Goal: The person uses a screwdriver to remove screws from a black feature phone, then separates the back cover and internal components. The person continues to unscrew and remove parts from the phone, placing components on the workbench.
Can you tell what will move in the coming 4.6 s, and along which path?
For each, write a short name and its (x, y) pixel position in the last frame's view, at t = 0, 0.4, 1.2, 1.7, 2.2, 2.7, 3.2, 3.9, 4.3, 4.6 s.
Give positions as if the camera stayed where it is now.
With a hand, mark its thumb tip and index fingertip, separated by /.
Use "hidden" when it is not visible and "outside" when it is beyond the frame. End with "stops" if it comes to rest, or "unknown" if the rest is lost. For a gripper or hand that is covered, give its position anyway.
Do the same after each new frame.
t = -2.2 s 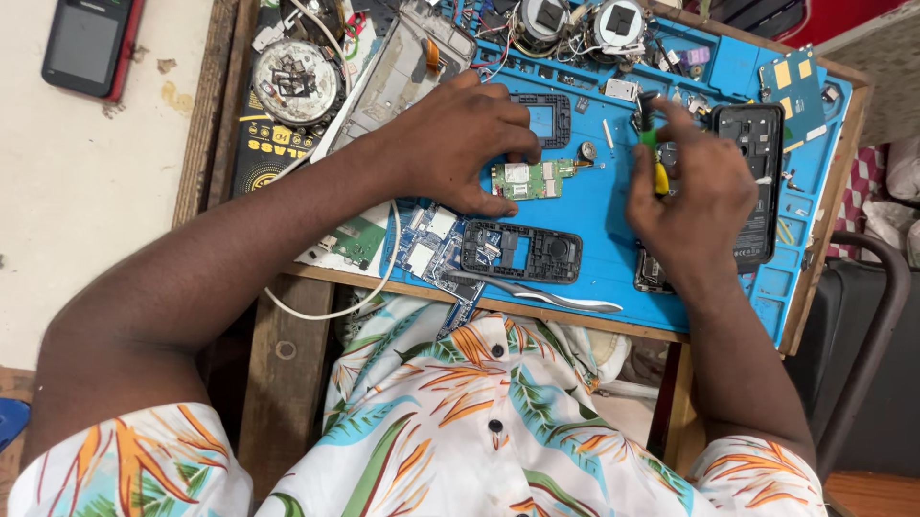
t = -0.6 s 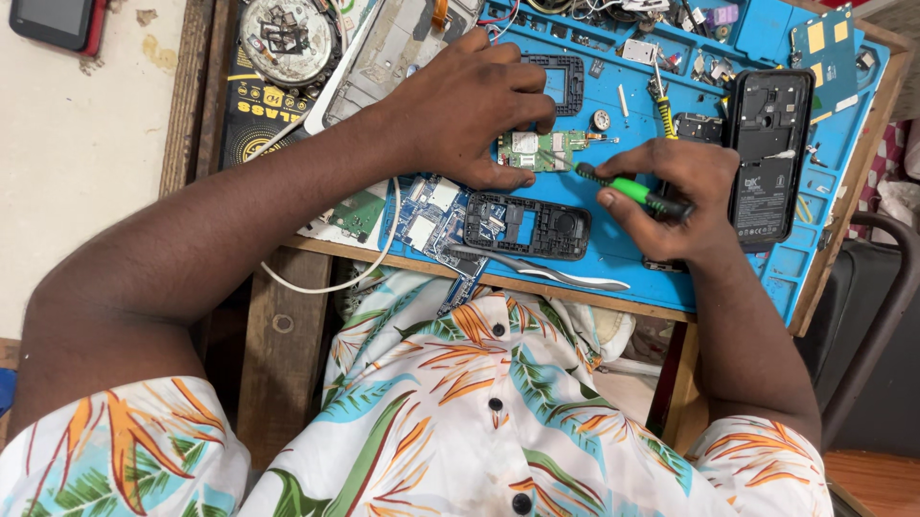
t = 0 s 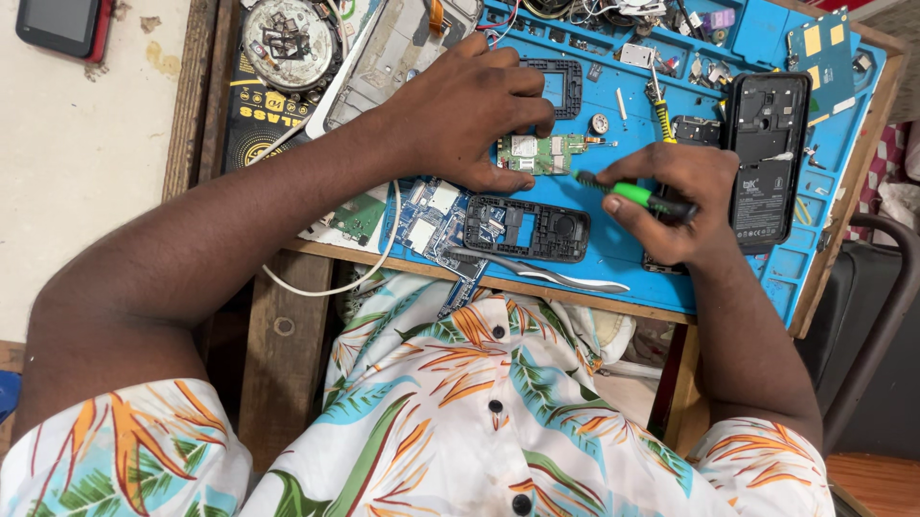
green and black screwdriver: (628, 192) (630, 194) (646, 174) (644, 180) (634, 178) (630, 175) (630, 164) (639, 165) (637, 164) (657, 165)
right hand: (609, 197)/(609, 177) (610, 197)/(610, 182) (626, 169)/(631, 161) (626, 175)/(629, 170) (618, 175)/(626, 164) (617, 171)/(626, 168) (619, 162)/(627, 154) (634, 158)/(635, 159) (629, 156)/(632, 159) (651, 149)/(646, 159)

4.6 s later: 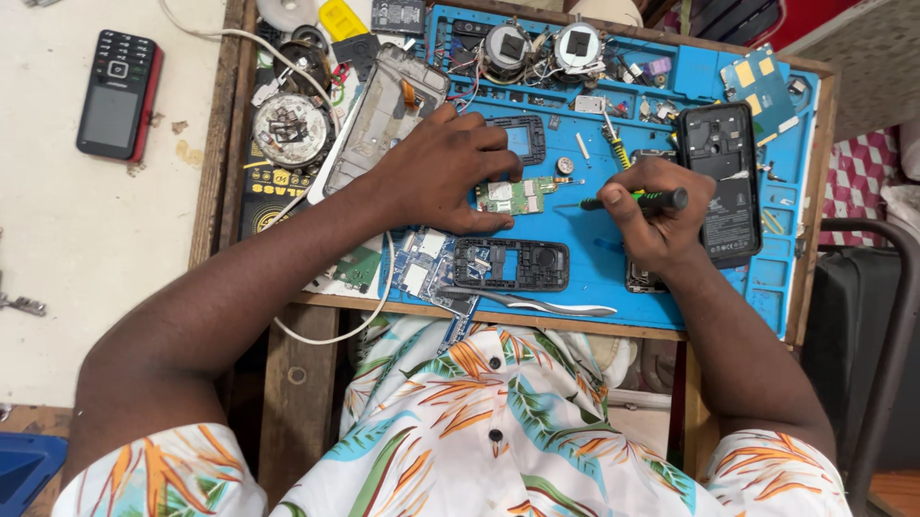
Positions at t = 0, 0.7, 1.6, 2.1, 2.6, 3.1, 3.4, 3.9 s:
green and black screwdriver: (627, 198) (558, 216) (532, 235) stops
teal circuit board with gold pads: (759, 93) (759, 93) (759, 93) (762, 88) (742, 92) (743, 93) (726, 81) (674, 110)
left hand: (504, 228)/(503, 179) (507, 226)/(510, 179) (513, 225)/(521, 178) (516, 224)/(521, 180) (515, 225)/(520, 181) (512, 223)/(517, 177) (508, 222)/(510, 175) (504, 222)/(504, 177)
right hand: (605, 184)/(607, 194) (551, 234)/(576, 221) (561, 247)/(569, 221) (816, 75)/(840, 66) (750, 96)/(795, 59) (773, 96)/(802, 61) (754, 112)/(750, 107) (666, 140)/(668, 158)

